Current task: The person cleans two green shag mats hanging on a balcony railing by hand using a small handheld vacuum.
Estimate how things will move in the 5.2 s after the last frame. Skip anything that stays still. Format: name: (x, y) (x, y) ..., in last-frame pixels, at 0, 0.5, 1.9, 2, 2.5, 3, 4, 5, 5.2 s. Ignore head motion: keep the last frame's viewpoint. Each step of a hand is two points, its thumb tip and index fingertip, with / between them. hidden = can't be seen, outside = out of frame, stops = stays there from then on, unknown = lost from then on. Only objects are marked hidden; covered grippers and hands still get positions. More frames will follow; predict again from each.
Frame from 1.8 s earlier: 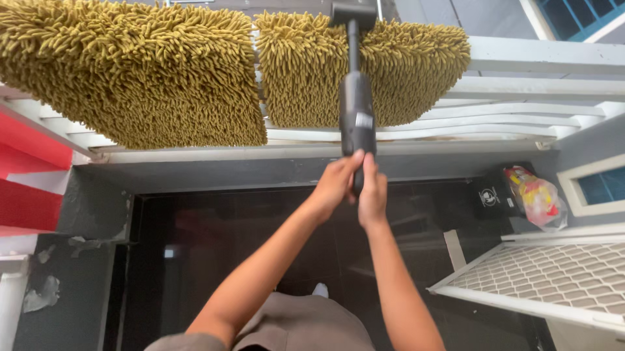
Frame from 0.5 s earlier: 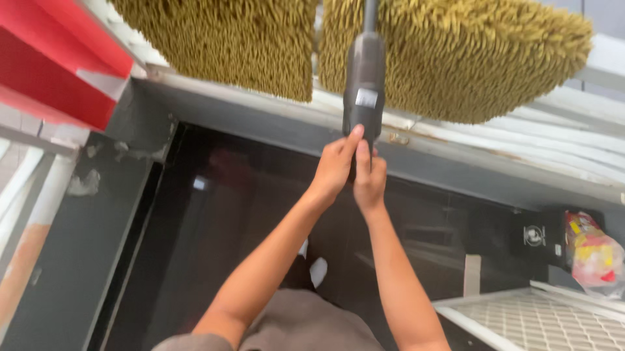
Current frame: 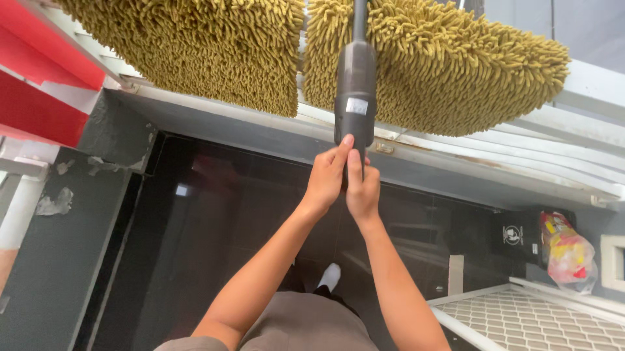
dark gray handheld vacuum: (356, 76) (342, 117) (502, 160) (489, 167) (455, 190) (432, 204) (408, 182) (383, 171) (378, 182)
left hand: (346, 142)/(361, 165) (342, 177)/(372, 177) (500, 218)/(498, 231) (485, 226)/(487, 236) (450, 238)/(455, 249) (432, 240)/(438, 254) (402, 229)/(396, 235) (373, 223)/(368, 231) (370, 228)/(364, 239)
right hand: (356, 158)/(343, 184) (358, 192)/(364, 193) (488, 227)/(470, 237) (474, 235)/(457, 239) (447, 248)/(433, 252) (432, 252)/(421, 260) (407, 227)/(393, 242) (381, 220)/(362, 231) (377, 227)/(359, 238)

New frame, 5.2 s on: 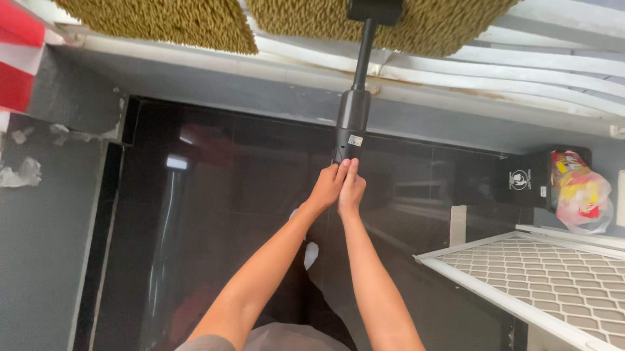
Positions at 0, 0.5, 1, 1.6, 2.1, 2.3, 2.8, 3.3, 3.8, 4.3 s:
dark gray handheld vacuum: (353, 111) (340, 137) (326, 93) (296, 141) (281, 96) (283, 125) (263, 132) (269, 112) (250, 104) outside
left hand: (347, 162)/(344, 177) (337, 188)/(333, 199) (323, 147)/(320, 160) (288, 194)/(287, 207) (275, 151)/(273, 166) (280, 168)/(279, 186) (263, 193)/(263, 204) (263, 165)/(266, 179) (254, 174)/(273, 181) (285, 23)/(317, 44)
right hand: (356, 161)/(338, 176) (345, 184)/(332, 197) (331, 147)/(318, 165) (302, 191)/(289, 205) (288, 150)/(276, 169) (288, 167)/(275, 183) (272, 190)/(264, 201) (276, 166)/(265, 183) (265, 185)/(258, 183) (311, 35)/(288, 53)

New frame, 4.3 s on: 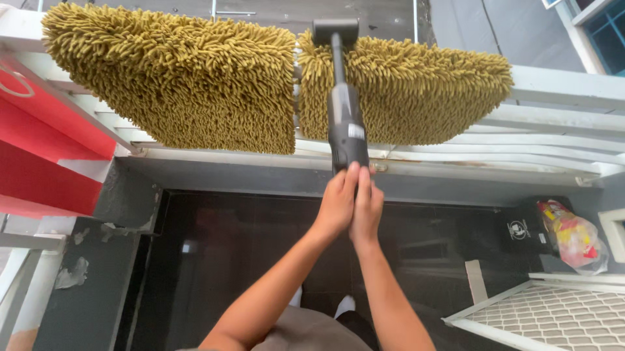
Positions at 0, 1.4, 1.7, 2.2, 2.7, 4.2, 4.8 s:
dark gray handheld vacuum: (345, 112) (456, 115) (481, 115) (486, 116) (498, 113) (464, 109) (430, 109)
left hand: (354, 170)/(371, 177) (466, 161)/(476, 181) (492, 157)/(495, 190) (499, 181)/(490, 177) (520, 175)/(510, 185) (466, 175)/(456, 176) (434, 167)/(422, 173)
right hand: (368, 172)/(347, 181) (475, 171)/(449, 173) (492, 185)/(474, 185) (502, 183)/(468, 187) (526, 180)/(507, 165) (429, 146)/(474, 127) (399, 141)/(424, 118)

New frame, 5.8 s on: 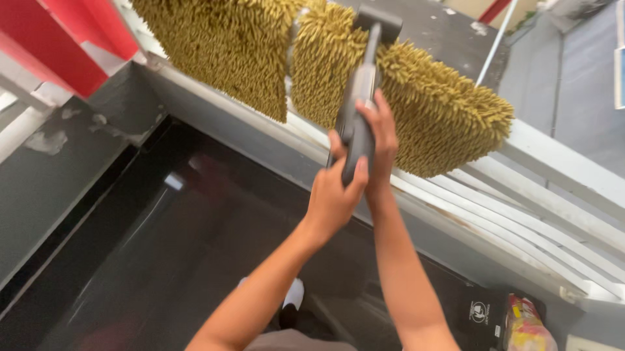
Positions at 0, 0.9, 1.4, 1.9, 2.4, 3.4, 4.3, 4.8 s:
dark gray handheld vacuum: (360, 96) (308, 75) (235, 66) (205, 15) (195, 23) (186, 7) outside outside
left hand: (368, 159)/(362, 165) (328, 156)/(322, 147) (245, 154)/(252, 144) (213, 96)/(227, 117) (211, 104)/(225, 129) (223, 77)/(242, 99) (144, 17)/(167, 46) (88, 18)/(118, 50)
right hand: (329, 135)/(360, 104) (286, 129)/(308, 87) (211, 125)/(228, 81) (181, 72)/(204, 30) (177, 81)/(193, 33) (191, 75)/(186, 20) (112, 10)/outside (49, 7)/outside

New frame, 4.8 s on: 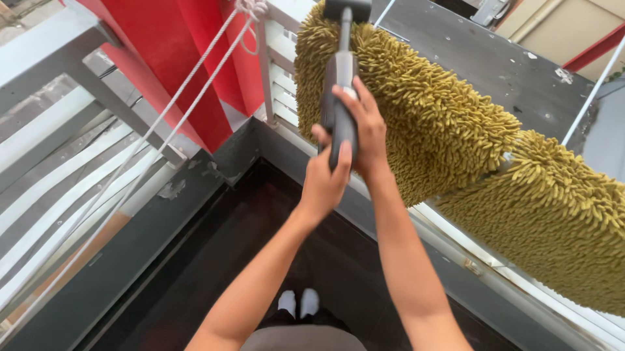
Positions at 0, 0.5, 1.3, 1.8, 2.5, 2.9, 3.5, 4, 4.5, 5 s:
dark gray handheld vacuum: (341, 81) (323, 105) (294, 60) (297, 67) (315, 117) (351, 83) (363, 139) (390, 136) (407, 127) (437, 134)
left hand: (348, 145)/(348, 162) (314, 185)/(319, 194) (273, 126)/(285, 135) (269, 143)/(278, 152) (285, 194)/(291, 197) (335, 154)/(334, 176) (329, 212)/(332, 226) (350, 196)/(340, 223) (382, 170)/(371, 203) (414, 187)/(403, 219)
right hand: (314, 127)/(337, 86) (291, 155)/(315, 120) (261, 105)/(289, 72) (255, 110)/(285, 80) (269, 149)/(301, 124) (312, 122)/(348, 92) (314, 170)/(353, 145) (338, 175)/(386, 163) (385, 186)/(370, 183) (427, 190)/(397, 183)

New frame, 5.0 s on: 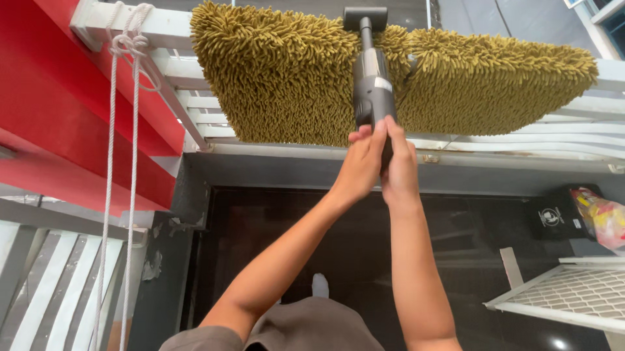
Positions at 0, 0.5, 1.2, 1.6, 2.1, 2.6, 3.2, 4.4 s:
dark gray handheld vacuum: (372, 78) (374, 83) (387, 101) (399, 102) (403, 101) (403, 110) (402, 104) (252, 88)
left hand: (381, 128)/(386, 158) (362, 164)/(362, 153) (373, 164)/(382, 167) (384, 165)/(393, 162) (401, 167)/(406, 169) (402, 170)/(405, 181) (417, 161)/(419, 173) (265, 125)/(286, 145)
right hand: (393, 125)/(367, 134) (393, 122)/(375, 140) (408, 143)/(388, 170) (416, 147)/(395, 172) (423, 144)/(405, 169) (424, 162)/(404, 180) (424, 152)/(408, 168) (277, 134)/(268, 154)

